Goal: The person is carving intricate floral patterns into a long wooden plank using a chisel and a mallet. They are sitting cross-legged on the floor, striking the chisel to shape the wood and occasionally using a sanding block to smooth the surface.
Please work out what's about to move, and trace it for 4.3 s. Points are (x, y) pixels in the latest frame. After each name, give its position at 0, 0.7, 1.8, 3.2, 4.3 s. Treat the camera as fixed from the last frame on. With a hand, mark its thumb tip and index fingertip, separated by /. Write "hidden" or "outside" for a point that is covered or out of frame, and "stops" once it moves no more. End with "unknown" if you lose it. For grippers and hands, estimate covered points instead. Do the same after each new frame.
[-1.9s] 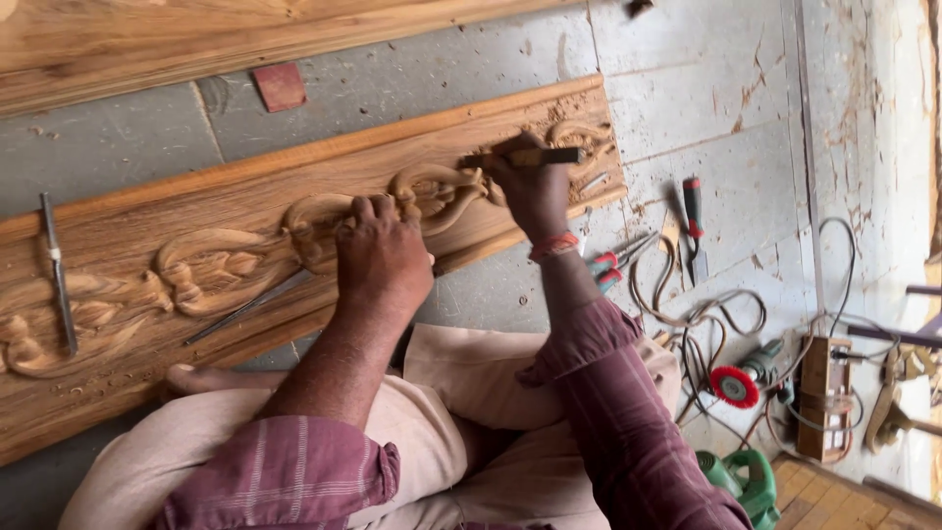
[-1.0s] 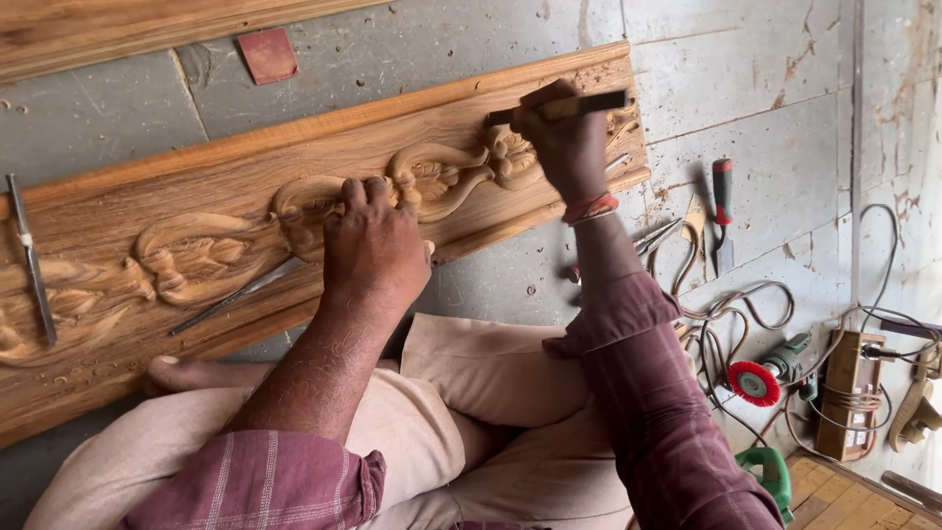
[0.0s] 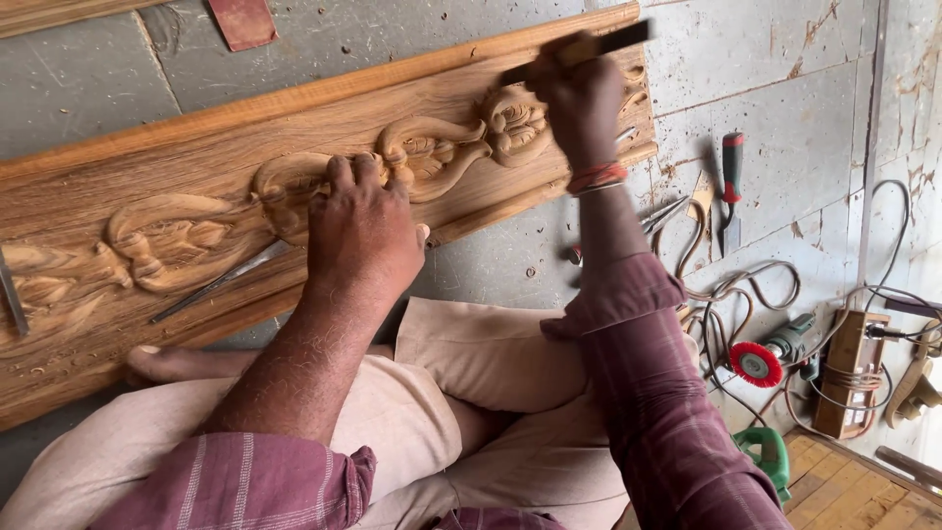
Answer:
flat steel chisel with tan-wrapped middle: (575, 53) (526, 72) (523, 61) hidden (483, 70)
left hand: (420, 229)/(384, 171) (423, 230)/(386, 175) (427, 230)/(388, 181) (428, 234)/(389, 190) (429, 237)/(395, 185)
right hand: (532, 51)/(536, 49) (495, 88)/(497, 81) (499, 64)/(499, 61) (510, 49)/(503, 52) (490, 71)/(490, 76)

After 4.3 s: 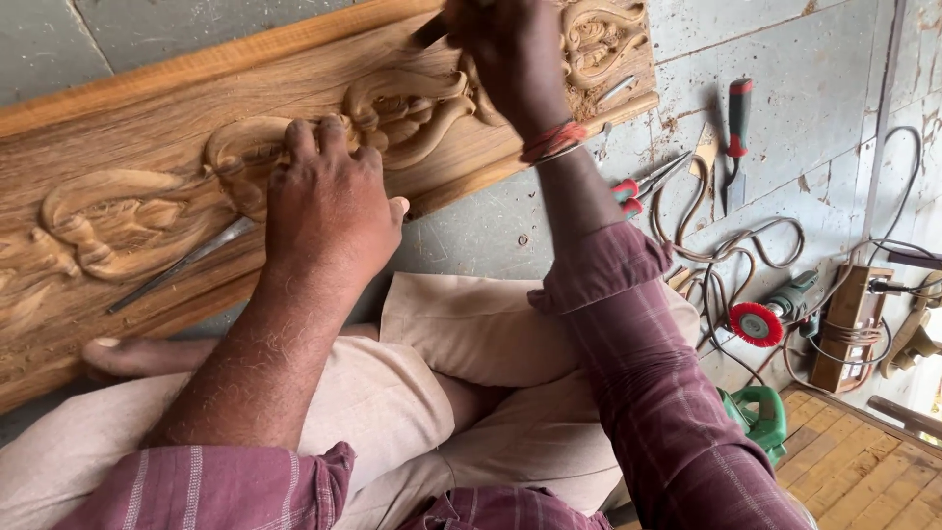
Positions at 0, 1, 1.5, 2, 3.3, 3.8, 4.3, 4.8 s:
flat steel chisel with tan-wrapped middle: (459, 12) (528, 5) (562, 1) (624, 10) (621, 20) outside (528, 11) (499, 52)
left hand: (401, 208)/(361, 149) (402, 207)/(358, 158) (398, 207)/(357, 160) (402, 208)/(359, 161) (401, 212)/(354, 162) (404, 205)/(355, 151) (401, 206)/(356, 147) (399, 205)/(346, 127)
right hand: (467, 13)/(468, 19) outside outside (587, 5)/(584, 11) (581, 9)/(578, 13) (503, 2)/(500, 9) (487, 13)/(489, 16) (465, 44)/(465, 52)

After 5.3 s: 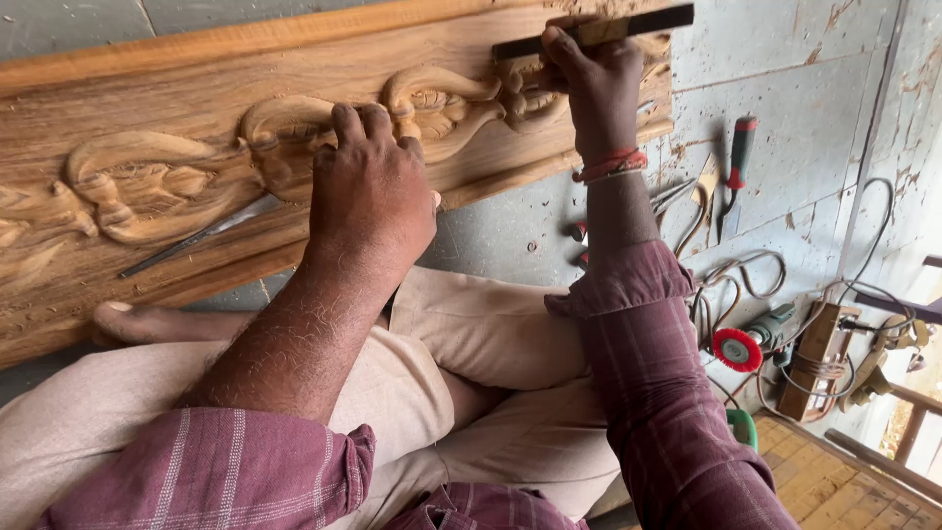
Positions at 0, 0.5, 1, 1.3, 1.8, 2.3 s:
flat steel chisel with tan-wrapped middle: (595, 32) (557, 39) (569, 49) (681, 27) (691, 120) (626, 89)
left hand: (425, 193)/(387, 130) (435, 193)/(390, 134) (437, 188)/(399, 126) (435, 184)/(408, 112) (429, 100)/(421, 78) (459, 179)/(436, 173)
right hand: (551, 33)/(550, 32) (504, 49)/(514, 44) (520, 52)/(531, 47) (623, 17)/(624, 14) (683, 107)/(666, 94) (646, 71)/(605, 63)

